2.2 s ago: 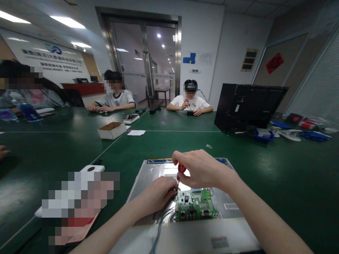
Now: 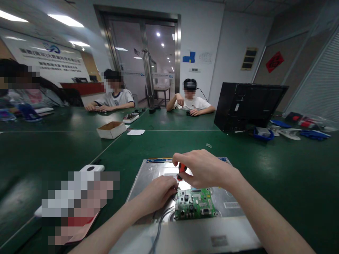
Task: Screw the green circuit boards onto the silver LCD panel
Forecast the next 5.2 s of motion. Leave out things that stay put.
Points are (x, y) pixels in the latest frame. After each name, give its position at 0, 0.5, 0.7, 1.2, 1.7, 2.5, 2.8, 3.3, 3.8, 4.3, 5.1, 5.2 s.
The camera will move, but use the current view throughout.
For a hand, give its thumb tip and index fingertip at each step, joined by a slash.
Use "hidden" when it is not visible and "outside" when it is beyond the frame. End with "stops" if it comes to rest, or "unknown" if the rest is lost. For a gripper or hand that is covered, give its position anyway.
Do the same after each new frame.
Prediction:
right hand: (181, 174)/(176, 168) (182, 176)/(177, 169) (175, 178)/(178, 170) (181, 176)/(176, 169) (182, 172)/(176, 167) (181, 176)/(173, 166) (176, 172)/(178, 167) (174, 175)/(177, 167) (175, 173)/(178, 168) (177, 176)/(176, 166) (181, 171)/(176, 165) (181, 172)/(175, 165)

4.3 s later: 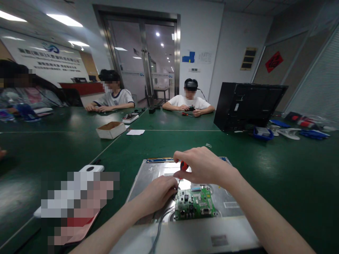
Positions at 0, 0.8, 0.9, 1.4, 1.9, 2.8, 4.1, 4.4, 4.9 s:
right hand: (177, 175)/(176, 166) (181, 171)/(176, 165) (181, 172)/(175, 165) (180, 172)/(176, 166) (178, 174)/(177, 165) (181, 173)/(174, 165) (181, 171)/(177, 166) (182, 170)/(177, 166) (179, 172)/(177, 166)

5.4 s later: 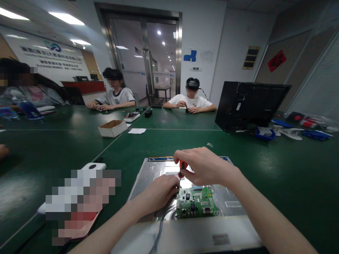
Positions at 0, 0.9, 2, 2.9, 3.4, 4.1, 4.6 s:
right hand: (184, 171)/(177, 166) (183, 172)/(176, 165) (184, 173)/(176, 166) (181, 171)/(177, 165) (180, 172)/(177, 164) (180, 169)/(177, 161) (177, 171)/(178, 162)

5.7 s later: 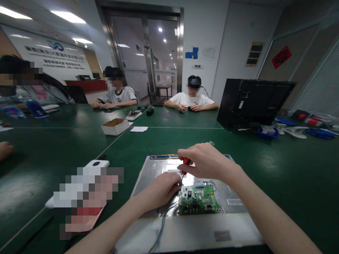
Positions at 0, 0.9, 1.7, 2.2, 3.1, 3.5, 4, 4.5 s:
orange and black screwdriver: (185, 166) (184, 166) (184, 166) (184, 166) (190, 159) stops
left hand: (177, 186)/(178, 189) (177, 185)/(178, 190) (177, 186)/(178, 189) (177, 185)/(179, 189) (175, 181)/(180, 182) (171, 181)/(184, 176) (171, 175)/(175, 179) (168, 173)/(176, 176)
right hand: (181, 168)/(182, 164) (181, 167)/(179, 162) (184, 169)/(175, 161) (181, 170)/(177, 161) (186, 159)/(185, 152) stops

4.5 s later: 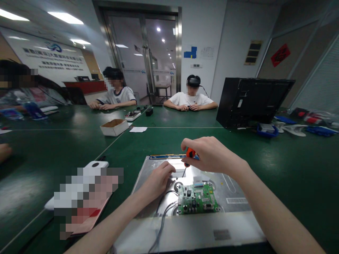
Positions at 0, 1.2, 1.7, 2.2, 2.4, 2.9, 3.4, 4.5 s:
orange and black screwdriver: (189, 159) (188, 159) (189, 159) (189, 160) (190, 159) (190, 159) (189, 163) (188, 169)
left hand: (168, 173)/(175, 176) (169, 179)/(172, 179) (167, 180)/(171, 182) (168, 178)/(172, 180) (169, 180)/(176, 183) (176, 211)/(181, 216) stops
right hand: (185, 160)/(184, 152) (184, 161)/(184, 154) (184, 161)/(184, 154) (185, 161)/(185, 154) (186, 160)/(185, 153) (185, 161)/(185, 153) (184, 166)/(184, 157) (183, 173)/(183, 164)

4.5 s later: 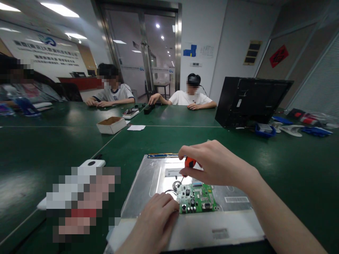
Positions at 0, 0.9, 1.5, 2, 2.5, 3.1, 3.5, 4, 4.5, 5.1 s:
orange and black screwdriver: (188, 168) (187, 185) (183, 188) stops
right hand: (183, 172)/(182, 163) (188, 191)/(180, 185) (185, 194)/(176, 190) (180, 196)/(179, 192) (179, 195)/(176, 187) (178, 198)/(179, 191) (182, 195)/(179, 192) (182, 195)/(177, 191) (182, 196)/(176, 190) (183, 194)/(175, 187)

